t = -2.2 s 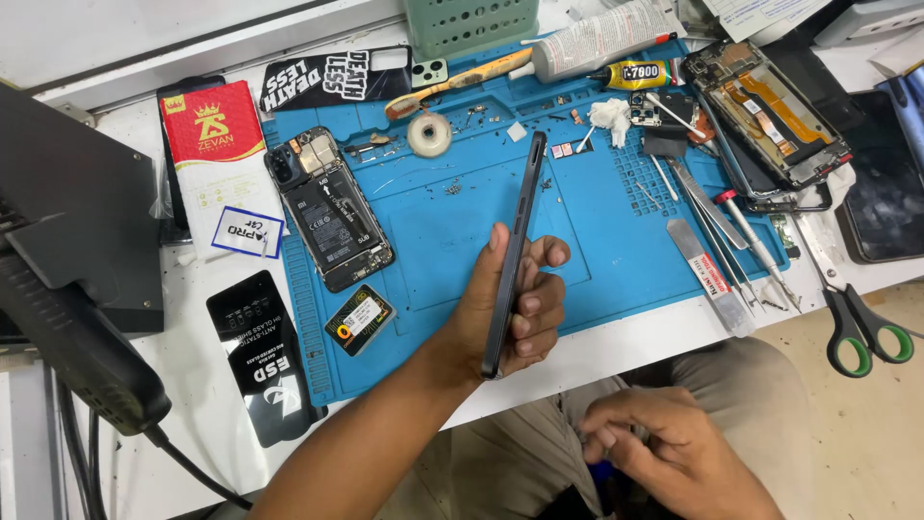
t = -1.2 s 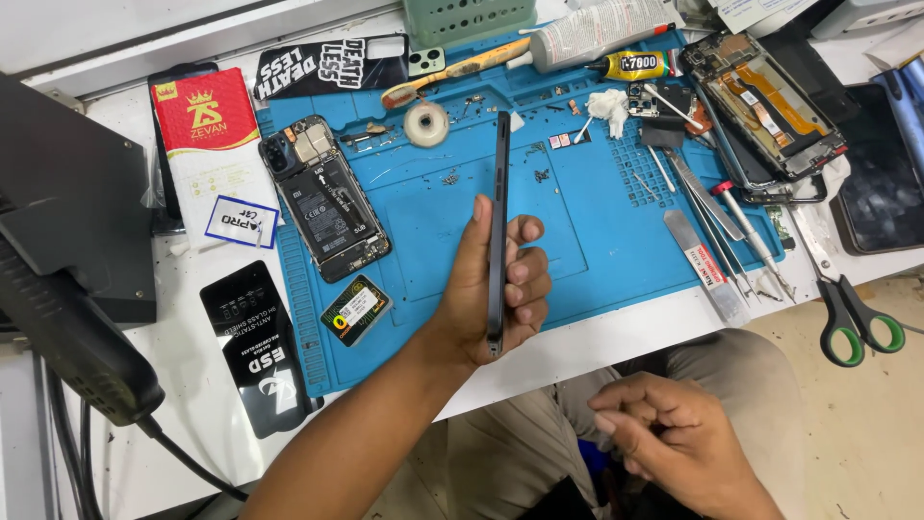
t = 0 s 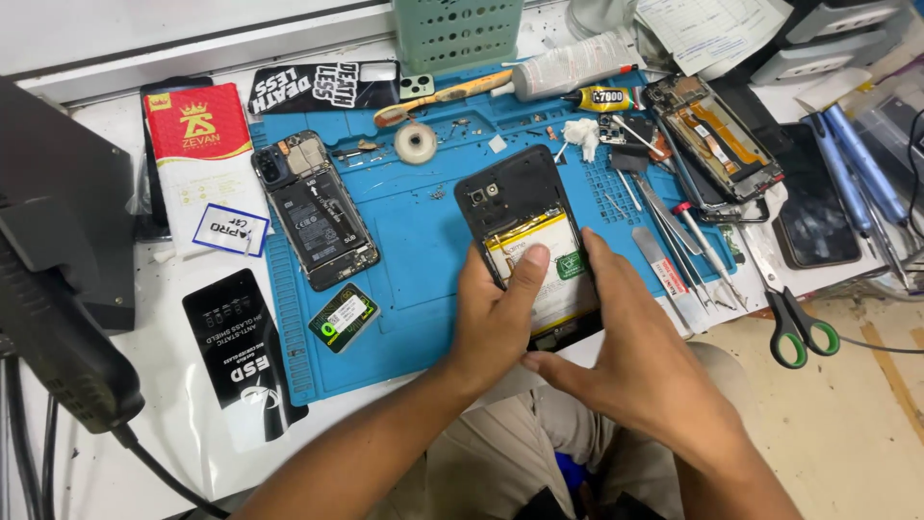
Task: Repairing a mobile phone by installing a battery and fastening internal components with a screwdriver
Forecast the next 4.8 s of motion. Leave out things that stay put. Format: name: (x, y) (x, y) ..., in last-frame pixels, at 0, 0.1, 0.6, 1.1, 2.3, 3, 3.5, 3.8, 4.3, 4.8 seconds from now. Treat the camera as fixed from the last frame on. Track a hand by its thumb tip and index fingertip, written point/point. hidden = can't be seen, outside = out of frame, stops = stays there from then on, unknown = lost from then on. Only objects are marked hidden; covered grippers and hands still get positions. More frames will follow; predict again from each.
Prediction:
black phone with white and yellow battery: (531, 248) (541, 253) (558, 248) (545, 268) (538, 270) (540, 268) (537, 267) (535, 266) (521, 272) (524, 282)
silver screwdriver with red cap: (709, 251) (709, 251) (709, 251) (709, 251) (709, 251) (711, 254) (736, 251) (785, 228) (508, 173) (493, 175)
left hand: (538, 249)/(533, 226) (561, 272)/(547, 231) (557, 267)/(563, 246) (506, 227)/(494, 181) (545, 318)/(517, 244) (547, 316)/(517, 242) (555, 319)/(512, 241) (565, 310)/(512, 245) (572, 324)/(530, 242) (570, 325)/(526, 245)
right hand: (532, 366)/(593, 232) (527, 363)/(588, 222) (554, 340)/(607, 219) (584, 336)/(559, 231) (701, 285)/(693, 245) (738, 273)/(733, 263) (741, 263)/(747, 257) (756, 247)/(755, 243) (529, 170)/(544, 161) (507, 163)/(521, 158)

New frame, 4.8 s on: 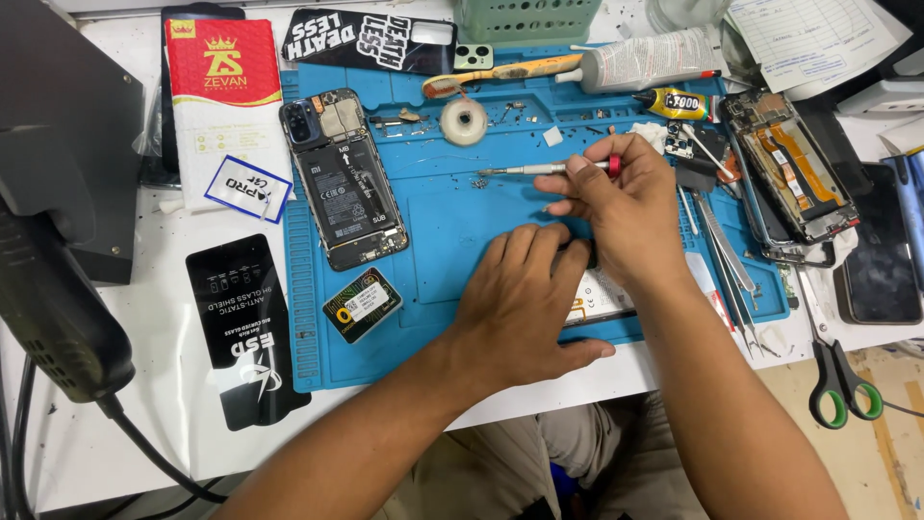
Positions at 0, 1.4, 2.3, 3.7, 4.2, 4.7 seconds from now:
silver screwdriver with red cap: (550, 169) (622, 203) (670, 236) (683, 252) (698, 258) (718, 255)
left hand: (613, 349)/(579, 255) (552, 219)/(569, 197) (590, 258)/(589, 239) (581, 237)/(585, 269) (585, 237)/(582, 275) (585, 245)/(594, 236)
right hand: (571, 158)/(588, 156) (671, 169)/(655, 189) (692, 226)/(724, 201) (713, 248)/(753, 219) (714, 256)/(766, 225) (714, 256)/(819, 207)

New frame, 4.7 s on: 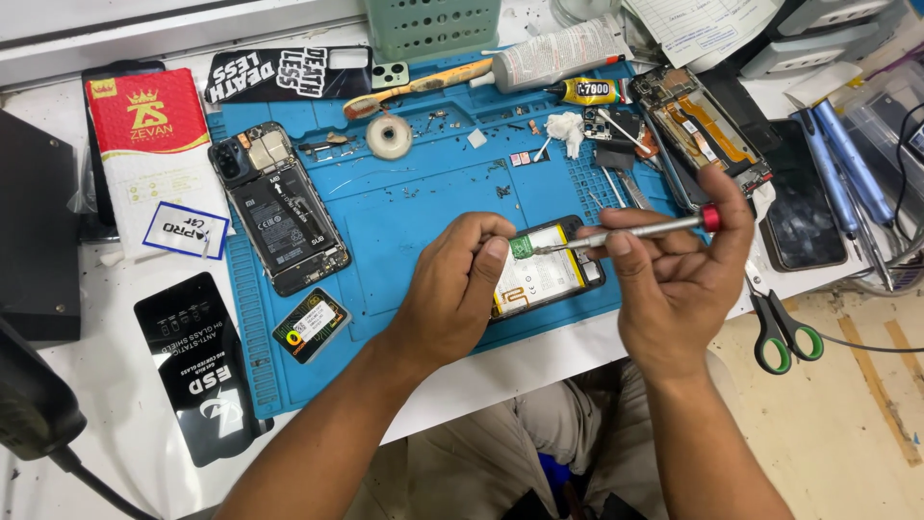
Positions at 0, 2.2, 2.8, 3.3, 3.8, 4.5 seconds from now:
silver screwdriver with red cap: (627, 234) (623, 177) (618, 182) (641, 194) (649, 198) (655, 207)
left hand: (497, 243)/(514, 233) (727, 449)/(767, 489) (550, 231)/(558, 219) (563, 240)/(566, 234) (562, 234)/(567, 243) (574, 240)/(572, 238)
right hand: (619, 236)/(701, 176) (605, 195)/(629, 130) (599, 193)/(625, 130) (623, 199)/(679, 134) (632, 201)/(687, 140) (655, 204)/(698, 152)

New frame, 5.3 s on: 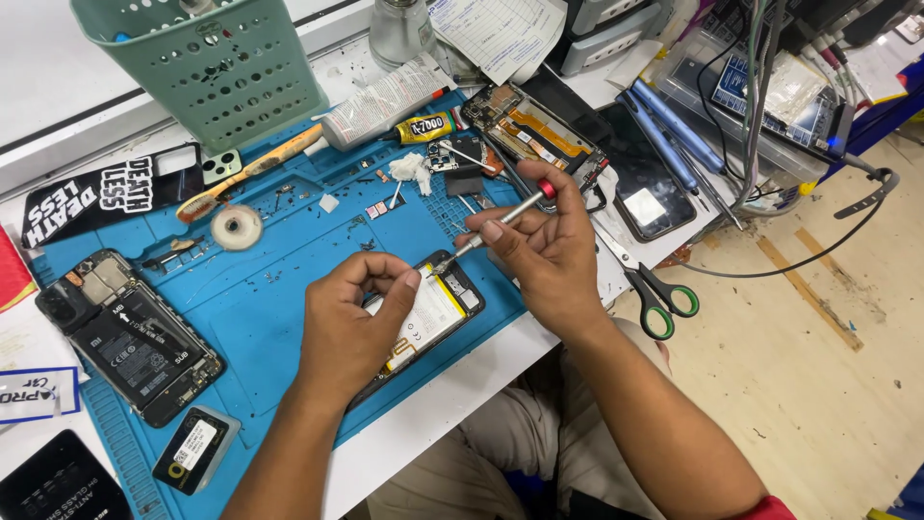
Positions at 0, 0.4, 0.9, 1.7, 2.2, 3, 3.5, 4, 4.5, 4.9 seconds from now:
silver screwdriver with red cap: (495, 228) (496, 229) (487, 230) (491, 239) (491, 238) (477, 232) (447, 236) (427, 224) (430, 228) (433, 229)
left hand: (412, 275)/(411, 275) (408, 273)/(424, 273) (402, 271)/(424, 278) (409, 275)/(427, 272) (404, 276)/(428, 267) (418, 295)/(407, 261) (419, 295)/(406, 261) (419, 296)/(406, 267) stops
right hand: (490, 229)/(517, 172) (493, 227)/(527, 175) (480, 227)/(520, 178) (480, 241)/(523, 184) (482, 239)/(523, 181) (464, 234)/(496, 173) (440, 250)/(444, 179) (407, 244)/(408, 186) (402, 263)/(416, 196) (423, 256)/(413, 187)

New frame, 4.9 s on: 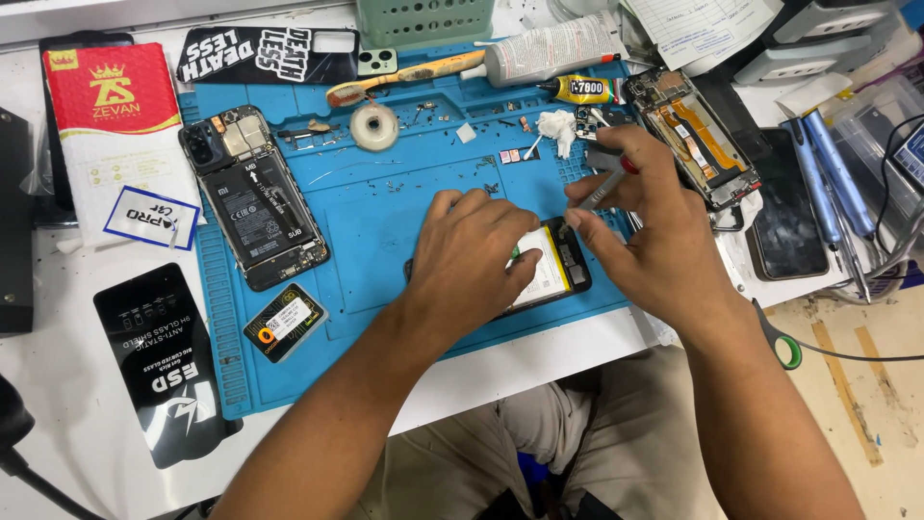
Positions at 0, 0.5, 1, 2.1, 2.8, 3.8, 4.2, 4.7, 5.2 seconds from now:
silver screwdriver with red cap: (602, 192) (634, 199) (634, 203) (655, 217) (649, 223) (620, 198) (615, 205) (626, 208) (642, 210)
left hand: (536, 252)/(533, 229) (552, 248)/(552, 238) (542, 231)/(541, 236) (548, 235)/(557, 246) (538, 249)/(538, 219) (535, 244)/(531, 242) (540, 245)/(539, 238) (545, 244)/(547, 240) (563, 265)/(563, 240)
right hand: (574, 217)/(603, 143) (612, 206)/(679, 145) (621, 207)/(685, 154) (636, 221)/(718, 169) (626, 228)/(689, 173) (589, 209)/(629, 150) (603, 222)/(620, 154) (595, 216)/(638, 166) (615, 219)/(682, 153)

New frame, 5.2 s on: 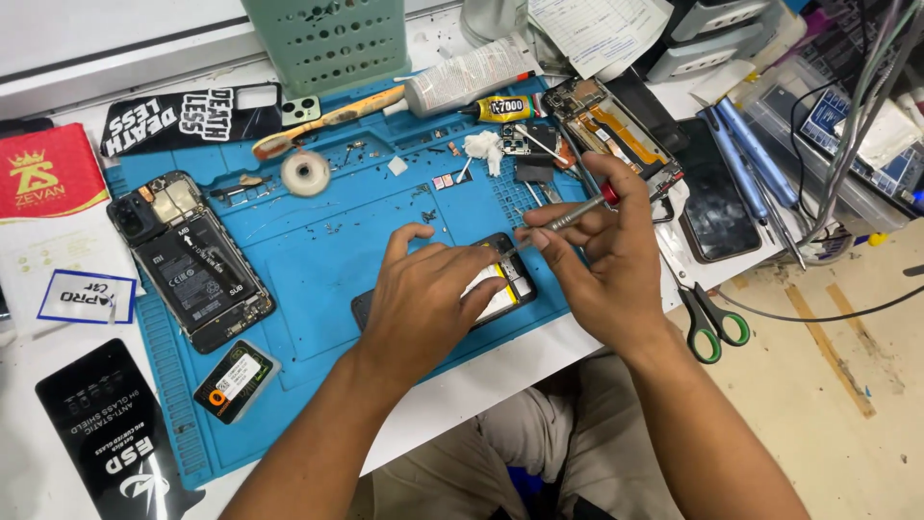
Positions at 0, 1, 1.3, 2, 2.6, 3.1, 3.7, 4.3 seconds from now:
silver screwdriver with red cap: (559, 224) (563, 231) (562, 233) (576, 233) (581, 233) (583, 231) (577, 244) (590, 245)
left hand: (500, 283)/(495, 260) (486, 271)/(490, 273) (491, 273)/(491, 278) (487, 268)/(489, 271) (485, 258)/(495, 274) (485, 259)/(501, 265) (482, 266)/(487, 278) (474, 278)/(496, 235)
right hand: (536, 236)/(584, 166) (549, 235)/(596, 179) (549, 238)/(596, 180) (569, 230)/(624, 185) (574, 229)/(627, 183) (577, 229)/(630, 182) (560, 252)/(625, 203) (574, 247)/(630, 198)

